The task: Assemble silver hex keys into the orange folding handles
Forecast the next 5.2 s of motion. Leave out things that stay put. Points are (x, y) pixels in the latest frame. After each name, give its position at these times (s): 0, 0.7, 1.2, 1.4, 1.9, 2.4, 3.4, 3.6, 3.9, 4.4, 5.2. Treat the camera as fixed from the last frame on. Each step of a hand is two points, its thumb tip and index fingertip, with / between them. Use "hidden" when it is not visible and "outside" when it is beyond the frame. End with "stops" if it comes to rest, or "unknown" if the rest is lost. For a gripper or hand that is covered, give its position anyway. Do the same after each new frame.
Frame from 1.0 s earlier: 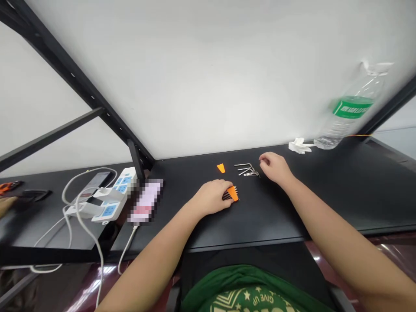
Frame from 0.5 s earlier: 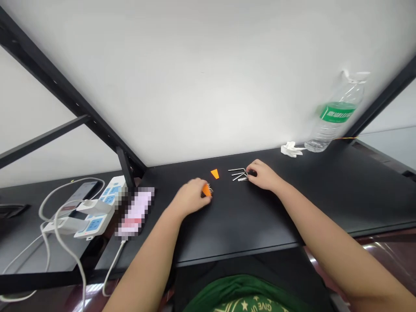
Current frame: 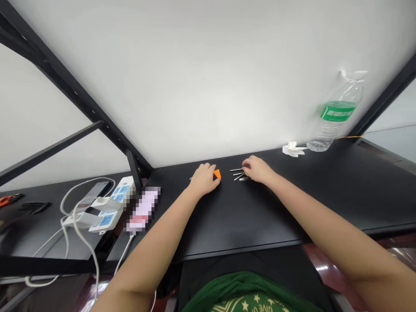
orange holder with hex key set: (202, 184) (194, 176) stops
large silver hex key: (238, 169) (230, 167) (223, 164) (222, 164) (223, 169) (222, 168) (221, 167) (222, 169) (223, 169) (222, 168) hidden
silver hex key: (239, 173) (239, 173) (239, 173) (239, 173) (239, 173) (239, 173) (227, 173) stops
left hand: (218, 179)/(216, 169) (218, 166)/(214, 165) (219, 166)/(218, 166) (217, 166)/(216, 166) (221, 172)/(218, 172) (223, 174)/(221, 168) (225, 172)/(226, 169) (226, 175)/(228, 173) (226, 174)/(228, 173) (226, 173)/(227, 171) (231, 185)/(232, 176)
right hand: (244, 167)/(242, 166) (237, 170)/(234, 171) (232, 164)/(228, 168) (233, 163)/(228, 168) (231, 167)/(225, 171) (241, 170)/(236, 169) (235, 171)/(232, 175) (236, 171)/(232, 174) (236, 170)/(231, 172) (233, 170)/(231, 173) (231, 175)/(224, 174)

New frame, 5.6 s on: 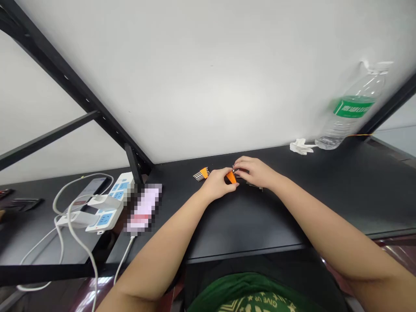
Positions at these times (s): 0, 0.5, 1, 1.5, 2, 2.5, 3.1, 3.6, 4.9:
orange hex key holder: (231, 177) (231, 175) (232, 173) (228, 170) stops
silver hex key: (243, 177) (243, 177) (243, 177) (243, 177) (238, 172) (236, 169) (235, 168) (236, 168) (230, 168)
left hand: (238, 185)/(236, 177) (237, 182)/(237, 173) (238, 179)/(234, 165) (235, 177)/(232, 170) (230, 175)/(227, 168) (234, 178)/(231, 168) (234, 178)/(231, 170) (235, 179)/(231, 173) (231, 175)/(228, 174)
right hand: (238, 171)/(232, 171) (234, 167)/(227, 163) (233, 162)/(236, 166) (239, 167)/(238, 166) (243, 174)/(242, 175) (240, 167)/(236, 170) (242, 166)/(238, 170) (242, 167)/(238, 172) (235, 171)/(227, 165)

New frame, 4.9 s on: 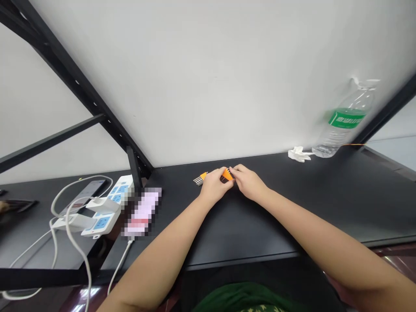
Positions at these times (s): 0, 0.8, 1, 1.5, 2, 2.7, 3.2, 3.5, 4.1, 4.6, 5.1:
orange hex key holder: (228, 175) (227, 177) (227, 176) (227, 176) (229, 177) (230, 176) (234, 182) (232, 179) stops
silver hex key: hidden (253, 187) (253, 187) (253, 187) (247, 179) (239, 175) (238, 178) (237, 179) hidden hidden hidden
small silver hex key: hidden hidden hidden hidden (254, 189) (254, 189) (254, 189) (254, 189) (254, 189) (248, 186) (240, 178)
left hand: (232, 180)/(229, 179) (233, 181)/(230, 176) (233, 180)/(230, 175) (232, 181)/(230, 170) (234, 182)/(231, 171) (235, 182)/(232, 171) (237, 187)/(235, 183) (236, 185)/(234, 182) (238, 186)/(234, 183) (237, 187)/(234, 179) (236, 184)/(234, 174)
right hand: (236, 176)/(227, 170) (260, 186)/(260, 187) (262, 189)/(260, 189) (263, 190)/(262, 191) (257, 182)/(254, 183) (246, 173)/(242, 177) (240, 180)/(236, 184) (240, 180)/(240, 183) (263, 189)/(263, 190) (259, 191)/(257, 190) (248, 178)/(246, 180)

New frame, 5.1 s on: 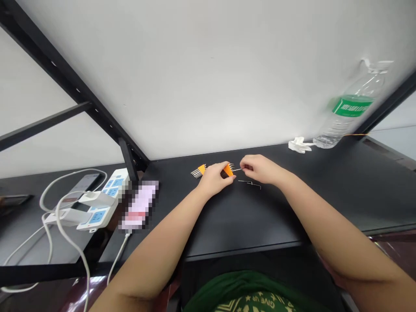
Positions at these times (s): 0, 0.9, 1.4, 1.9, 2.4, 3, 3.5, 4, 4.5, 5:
orange hex key holder: (228, 170) (230, 170) (229, 170) (228, 170) (227, 170) (228, 169) (229, 172) (224, 166) (216, 161) (219, 162)
small silver hex key: (245, 181) hidden hidden (244, 181) (239, 174) (237, 171) (236, 172) (231, 166) hidden hidden
tiny silver hex key: (255, 185) (255, 185) (255, 185) (255, 185) (255, 185) (255, 185) (255, 185) (255, 185) (255, 185) (241, 175)
left hand: (234, 177)/(232, 166) (235, 177)/(233, 170) (235, 176)/(233, 170) (234, 176)/(231, 168) (234, 175)/(230, 170) (234, 175)/(231, 167) (234, 178)/(228, 176) (231, 172)/(229, 165) (223, 164)/(220, 156) (226, 166)/(222, 156)
right hand: (246, 169)/(244, 172) (238, 171)/(235, 174) (239, 171)/(239, 175) (250, 182)/(250, 182) (249, 177)/(249, 177) (245, 172)/(247, 176) (241, 169)/(239, 174) (234, 167)/(228, 165) (248, 173)/(246, 174) (246, 179)/(245, 180)

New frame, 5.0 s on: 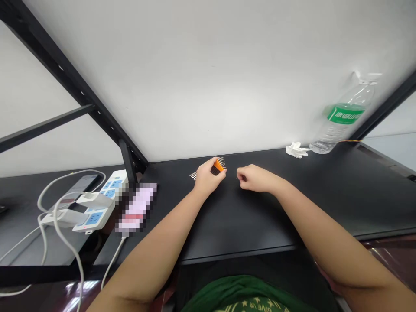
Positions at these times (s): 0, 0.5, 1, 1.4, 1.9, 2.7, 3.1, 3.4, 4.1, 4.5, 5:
orange hex key holder: (218, 166) (222, 167) (226, 172) (227, 173) (230, 176) (222, 176) (225, 179) (224, 177) (226, 180) (225, 174) (223, 172)
tiny silver hex key: (239, 179) (230, 172) (234, 175) (233, 176) hidden hidden hidden hidden hidden hidden hidden
left hand: (224, 170)/(221, 160) (227, 172)/(224, 161) (230, 177)/(228, 165) (230, 178)/(230, 167) (232, 180)/(232, 170) (226, 180)/(225, 172) (229, 184)/(227, 177) (230, 183)/(226, 175) (232, 185)/(227, 179) (228, 179)/(229, 167) (227, 176)/(228, 163)
right hand: (244, 182)/(243, 183) (235, 172)/(233, 175) (240, 174)/(236, 178) (239, 176)/(237, 180) (237, 177)/(236, 181) (230, 177)/(228, 180) (230, 174)/(236, 177) (238, 168)/(240, 163) (229, 168)/(239, 157) (229, 172)/(235, 159) (229, 183)/(231, 168)

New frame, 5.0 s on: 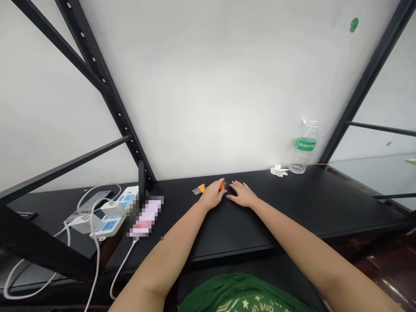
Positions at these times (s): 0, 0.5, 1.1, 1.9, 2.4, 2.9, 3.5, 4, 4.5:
orange holder with hex key set: (201, 188) (201, 188) (201, 188) (201, 188) (201, 188) (201, 188) (204, 189) (223, 190) (225, 193)
orange hex key holder: (222, 186) (227, 187) (228, 189) (231, 194) (230, 188) (232, 196) (245, 184) stops
left hand: (225, 189)/(225, 179) (229, 193)/(228, 178) (230, 194)/(230, 180) (232, 199)/(236, 184) (230, 189)/(231, 182) (229, 192)/(230, 191) (209, 193)/(206, 189) (228, 196)/(226, 188) (230, 199)/(228, 193)
right hand: (227, 196)/(229, 184) (233, 192)/(230, 191) (233, 191)/(232, 192) (234, 194)/(232, 190) (235, 188)/(233, 186) (234, 190)/(232, 192) (239, 190)/(237, 192) (230, 191)/(228, 194) (230, 192)/(232, 196)

